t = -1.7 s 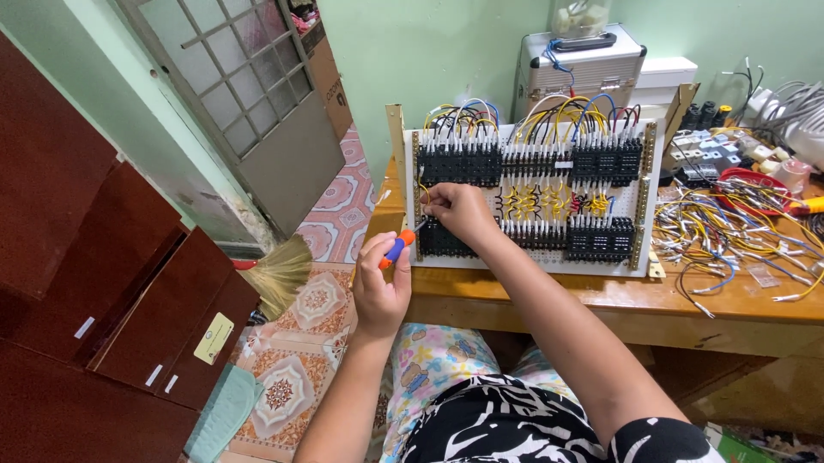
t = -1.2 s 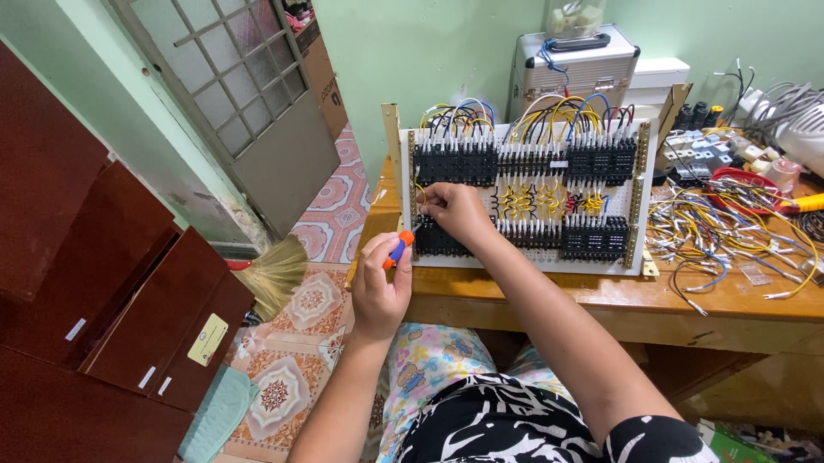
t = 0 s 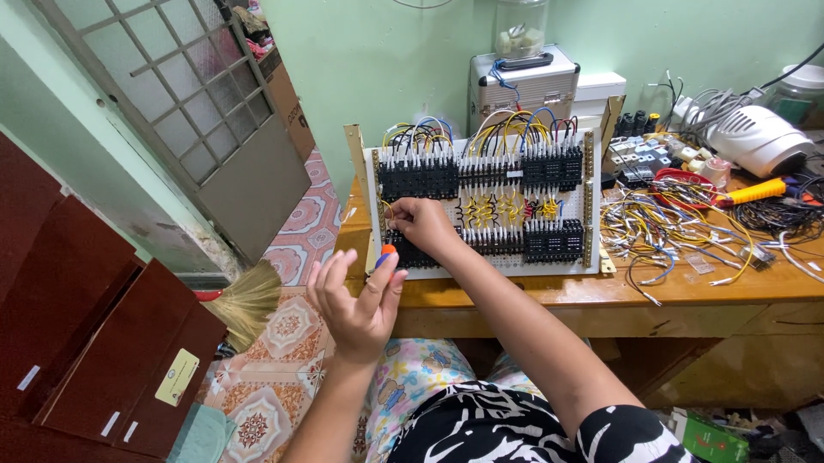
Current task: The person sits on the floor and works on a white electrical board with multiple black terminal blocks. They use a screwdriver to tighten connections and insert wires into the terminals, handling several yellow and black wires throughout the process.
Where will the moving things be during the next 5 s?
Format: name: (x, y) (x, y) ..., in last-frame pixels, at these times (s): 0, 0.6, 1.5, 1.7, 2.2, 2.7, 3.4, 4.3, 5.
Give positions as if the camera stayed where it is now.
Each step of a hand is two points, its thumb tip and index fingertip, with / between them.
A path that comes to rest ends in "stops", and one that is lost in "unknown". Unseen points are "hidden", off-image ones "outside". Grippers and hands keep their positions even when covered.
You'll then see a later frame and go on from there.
orange and blue screwdriver: (388, 253) (384, 253) (378, 253) (380, 257) (388, 255) (390, 258) (414, 246) (445, 244) (444, 246)
short yellow wire: (385, 205) (384, 203) (414, 204) (411, 199) (419, 216) (418, 207) stops
left hand: (399, 273)/(392, 257) (394, 268)/(381, 253) (386, 269)/(371, 249) (390, 270)/(372, 251) (401, 264)/(389, 249) (405, 263)/(393, 249) (423, 254)/(401, 237) (458, 263)/(465, 242) (447, 265)/(448, 238)
right hand: (391, 226)/(389, 216) (390, 225)/(388, 214) (400, 209)/(399, 203) (407, 200)/(406, 193) (450, 225)/(449, 222) (444, 215)/(442, 211) stops

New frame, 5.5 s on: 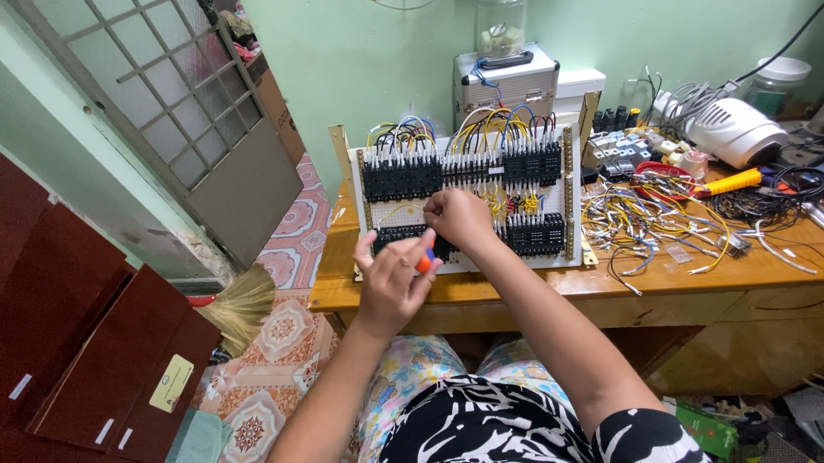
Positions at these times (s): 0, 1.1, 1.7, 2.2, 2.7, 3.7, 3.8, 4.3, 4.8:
orange and blue screwdriver: (426, 257) (400, 237) (419, 242) (377, 286) (415, 373) (423, 372) stops
short black wire: hidden hidden hidden hidden hidden hidden hidden (636, 210) (664, 172)
left hand: (438, 264)/(434, 241) (410, 255)/(388, 239) (436, 265)/(421, 262) (351, 302)/(346, 299) (392, 354)/(391, 351) (403, 355)/(401, 351) stops
right hand: (426, 217)/(428, 214) (421, 212)/(421, 205) (426, 214)/(432, 210) (434, 222)/(426, 216) (628, 283)/(618, 278) (673, 214)/(671, 219) (645, 220)/(645, 215) (638, 207)/(648, 205) (677, 162)/(681, 167)

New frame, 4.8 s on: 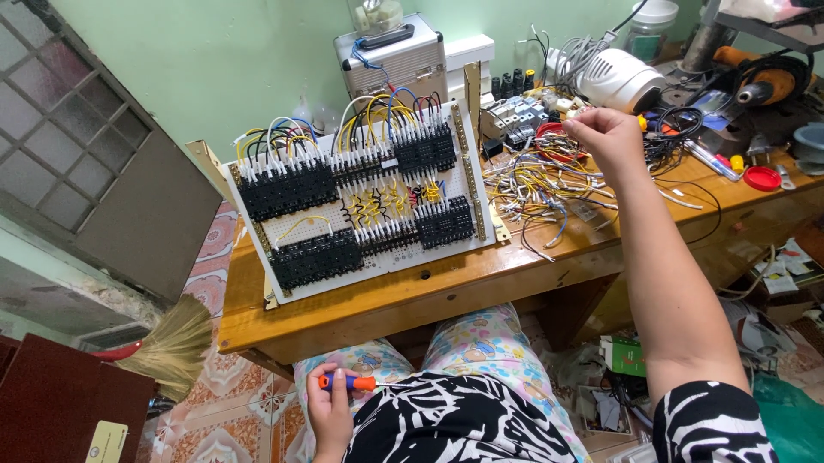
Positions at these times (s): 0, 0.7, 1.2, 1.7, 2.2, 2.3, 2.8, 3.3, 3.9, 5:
orange and blue screwdriver: (363, 383) (328, 354) (320, 342) (290, 334) (267, 333) (262, 336) (282, 352) (293, 351) (272, 354) (228, 339)
short black wire: (554, 134) (380, 283) (349, 293) (318, 310) (317, 284) (286, 266) (287, 228) (288, 224) (293, 314) (305, 204)
left hand: (338, 372)/(337, 367) (358, 341)/(355, 315) (351, 332)/(350, 323) (322, 322)/(296, 279) (293, 313)/(281, 292) (293, 313)/(284, 302) (311, 333)/(302, 324) (323, 332)/(313, 322) (297, 325)/(270, 315) (245, 333)/(227, 316)
right hand: (564, 123)/(568, 126) (398, 281)/(401, 278) (359, 289)/(368, 289) (319, 313)/(315, 302) (291, 277)/(295, 274) (293, 245)/(295, 237) (290, 222)/(302, 218) (284, 223)/(300, 220) (299, 318)/(293, 311) (295, 235)/(298, 221)

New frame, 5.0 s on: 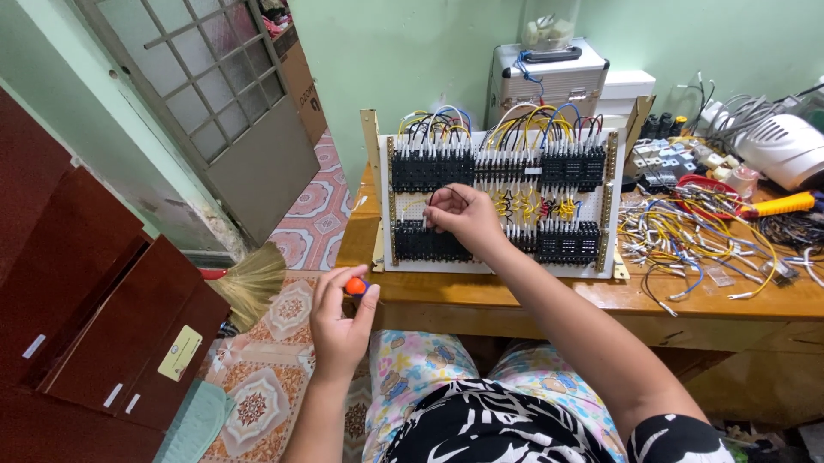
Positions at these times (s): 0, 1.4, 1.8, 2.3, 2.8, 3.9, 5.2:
orange and blue screwdriver: (358, 286) (360, 279) (379, 250) (378, 248) (387, 250) (408, 250) (395, 243)
short black wire: (442, 189) (401, 195) (411, 191) stops
left hand: (372, 285)/(363, 266) (363, 282)/(341, 268) (368, 259)/(350, 250) (374, 258)/(361, 253) (395, 265)/(387, 259) (423, 268)/(406, 227) (417, 245)/(378, 220)
right hand: (425, 214)/(430, 202) (408, 207)/(407, 198) stops

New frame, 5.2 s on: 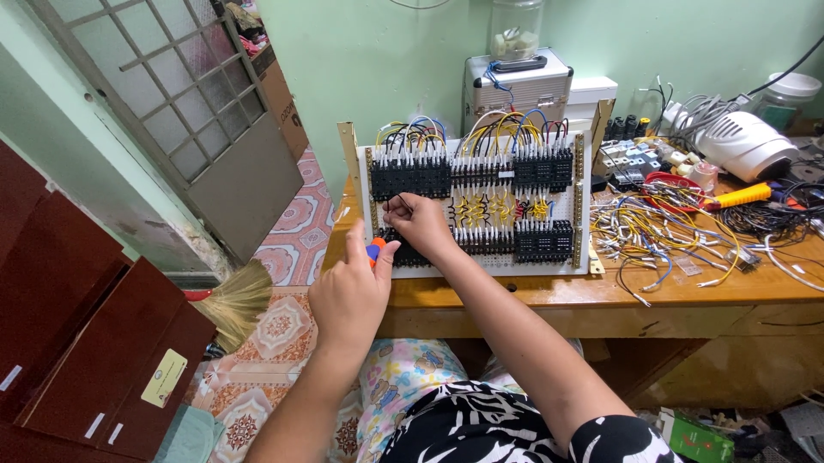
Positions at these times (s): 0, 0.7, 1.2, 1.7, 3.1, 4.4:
orange and blue screwdriver: (377, 247) (362, 240) (348, 252) (369, 252) (383, 250) (379, 248)
left hand: (398, 248)/(360, 226) (372, 245)/(360, 240) (352, 257)/(339, 252) (373, 256)/(362, 250) (387, 268)/(382, 248) (383, 262)/(372, 245)

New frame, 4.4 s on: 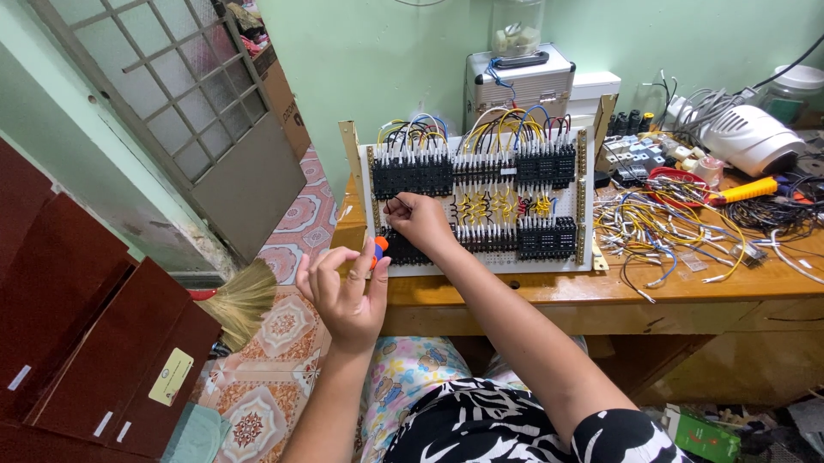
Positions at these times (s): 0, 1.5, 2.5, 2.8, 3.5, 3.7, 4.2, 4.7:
orange and blue screwdriver: (380, 246) (378, 242) (381, 243) (389, 247) (413, 245) (419, 245) (434, 243) (435, 242)
short black wire: (391, 199) (390, 199) (402, 198) (414, 199) stops
left hand: (384, 259)/(372, 242) (377, 255)/(368, 222) (397, 253)/(378, 232) (406, 258)/(385, 238) (422, 256)/(398, 237) (426, 256)/(402, 236) (445, 257)/(427, 238) (448, 256)/(432, 240)
right hand: (390, 219)/(387, 210) (388, 220)/(388, 212) (424, 208)/(418, 201) (452, 201)/(447, 196) (454, 219)/(450, 212) (454, 217)/(452, 208) (448, 213)/(445, 205) (444, 214)/(442, 206)

